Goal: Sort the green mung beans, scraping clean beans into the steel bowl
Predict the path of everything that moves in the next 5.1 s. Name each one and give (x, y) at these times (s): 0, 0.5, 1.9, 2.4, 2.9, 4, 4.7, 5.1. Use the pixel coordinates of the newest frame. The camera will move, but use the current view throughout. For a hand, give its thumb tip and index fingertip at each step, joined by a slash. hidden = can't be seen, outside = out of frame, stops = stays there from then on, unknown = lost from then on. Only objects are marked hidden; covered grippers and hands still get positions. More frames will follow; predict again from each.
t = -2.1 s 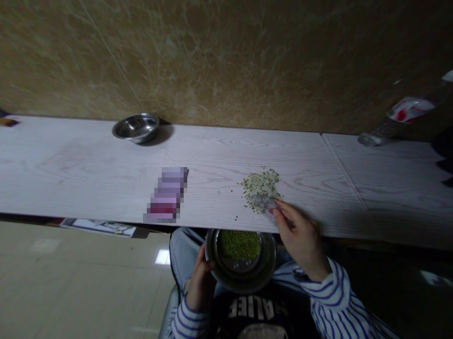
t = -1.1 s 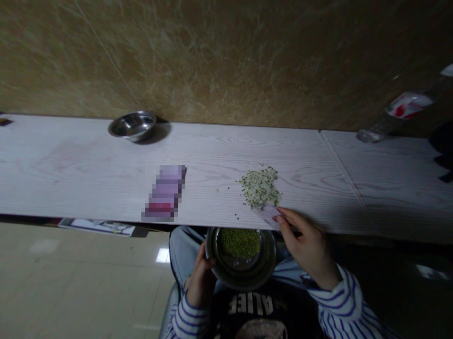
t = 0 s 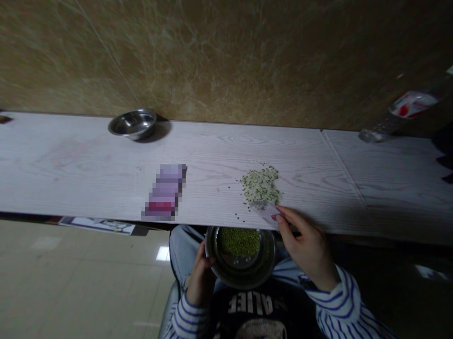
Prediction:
steel bowl of green mung beans: (241, 254) (242, 254) (238, 253) (238, 253) (232, 251) (229, 249) (223, 248) (225, 249)
clear plastic protractor scraper: (267, 213) (269, 213) (262, 207) (252, 209) (243, 185) (246, 202) (215, 185) (219, 201)
left hand: (213, 255)/(214, 235) (214, 255)/(215, 236) (211, 256)/(211, 236) (209, 255)/(211, 234) (204, 255)/(206, 234) (202, 251)/(203, 231) (194, 250)/(197, 231) (197, 251)/(199, 232)
right hand: (279, 217)/(274, 208) (280, 218)/(275, 208) (275, 213)/(269, 205) (267, 212)/(261, 205) (251, 188)/(248, 180) (261, 206)/(255, 198) (225, 180)/(218, 179) (227, 193)/(219, 195)

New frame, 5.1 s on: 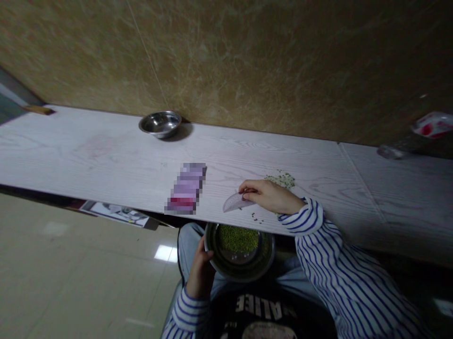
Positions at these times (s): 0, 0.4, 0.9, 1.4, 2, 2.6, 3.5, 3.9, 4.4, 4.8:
steel bowl of green mung beans: (239, 250) (245, 251) (250, 252) (249, 256) (254, 257) (263, 266) (276, 261) (270, 267) (270, 263) (268, 256)
clear plastic protractor scraper: (236, 202) (242, 217) (264, 209) (260, 218) (298, 211) (311, 203) (315, 189) (316, 191) (286, 179) (280, 197)
left hand: (212, 248)/(214, 230) (218, 249)/(219, 230) (224, 248)/(226, 228) (221, 257)/(223, 235) (234, 264)/(232, 242) (238, 275)/(238, 254) (252, 261)/(253, 250) (243, 267)/(247, 265) (241, 259)/(248, 258) (236, 253)/(241, 248)
right hand: (245, 195)/(237, 196) (249, 209)/(241, 211) (277, 210)/(270, 204) (273, 220)/(266, 214) (312, 217)/(309, 209) (324, 209)/(319, 200) (329, 195)/(322, 188) (326, 197)/(319, 185) (297, 183)/(291, 172) (292, 198)/(281, 190)

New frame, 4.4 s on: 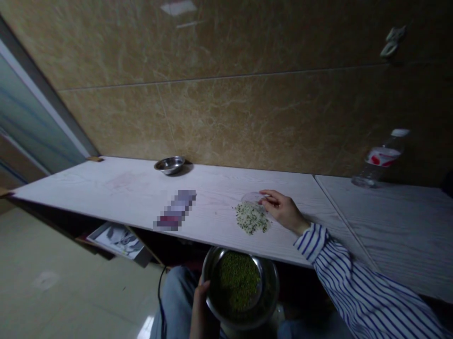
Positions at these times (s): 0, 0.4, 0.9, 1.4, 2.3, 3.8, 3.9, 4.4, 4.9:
steel bowl of green mung beans: (240, 287) (245, 286) (250, 287) (252, 288) (253, 292) (251, 287) stops
clear plastic protractor scraper: (253, 200) (249, 216) (244, 226) (247, 215) (253, 204) (248, 217) (249, 219) (258, 225) (258, 218)
left hand: (210, 279)/(218, 280) (210, 278)/(217, 275) (217, 275)/(222, 278) (220, 274)/(227, 276) (217, 277)/(221, 271) (221, 273)/(223, 260) (221, 273)/(222, 260) (220, 275)/(223, 267) (218, 275)/(222, 270)
right hand: (262, 202)/(258, 194) (259, 216)/(250, 210) (255, 226)/(245, 221) (257, 215)/(248, 210) (262, 206)/(255, 200) (260, 217)/(250, 213) (261, 217)/(251, 213) (265, 218)/(255, 216) (268, 214)/(258, 211)

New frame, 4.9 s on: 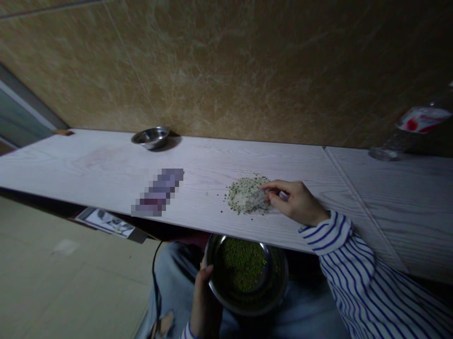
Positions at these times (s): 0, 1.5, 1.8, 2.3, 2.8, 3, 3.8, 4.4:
clear plastic protractor scraper: (258, 200) (263, 208) (263, 210) (261, 209) (262, 216) (267, 219) (262, 207) (258, 210)
left hand: (210, 262)/(215, 256) (208, 262)/(211, 242) stops
right hand: (269, 195)/(258, 192) (280, 210)/(268, 203) (280, 211)/(269, 205) (278, 211)/(267, 204) (281, 215)/(270, 209) (285, 216)/(274, 210) (279, 212)/(270, 202) (277, 214)/(266, 206)

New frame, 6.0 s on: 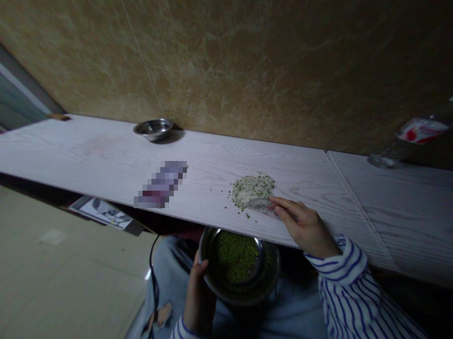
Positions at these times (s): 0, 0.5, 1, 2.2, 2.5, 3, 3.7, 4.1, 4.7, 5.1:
right hand: (278, 208)/(267, 200) (275, 209)/(262, 202) (273, 208)/(261, 202) (271, 210)/(262, 202) (271, 210)/(261, 202) (268, 209)/(257, 202) (271, 207)/(263, 197) (268, 208)/(258, 200) (270, 210)/(261, 201) (275, 210)/(267, 202)

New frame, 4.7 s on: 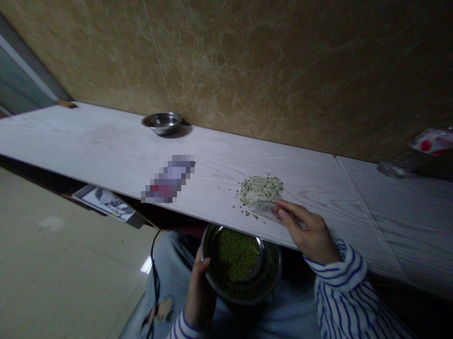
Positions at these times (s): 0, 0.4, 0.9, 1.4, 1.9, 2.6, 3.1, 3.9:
steel bowl of green mung beans: (241, 262) (241, 261) (240, 262) (243, 264) (241, 263) (235, 259) (230, 260) (234, 261)
clear plastic protractor scraper: (264, 208) (268, 209) (267, 207) (270, 216) (264, 214) (252, 207) (239, 213) (261, 206)
left hand: (207, 254)/(210, 233) (207, 254)/(210, 233) (207, 254)/(211, 234) (209, 255)/(212, 234) (209, 254)/(213, 234) (203, 252)/(207, 230) (198, 250)/(204, 231) (202, 256)/(205, 232)
right hand: (279, 212)/(270, 202) (285, 212)/(276, 203) (283, 211)/(275, 202) (287, 222)/(281, 212) (278, 220)/(273, 208) (265, 213)/(260, 202) (253, 212)/(243, 205) (267, 213)/(265, 200)

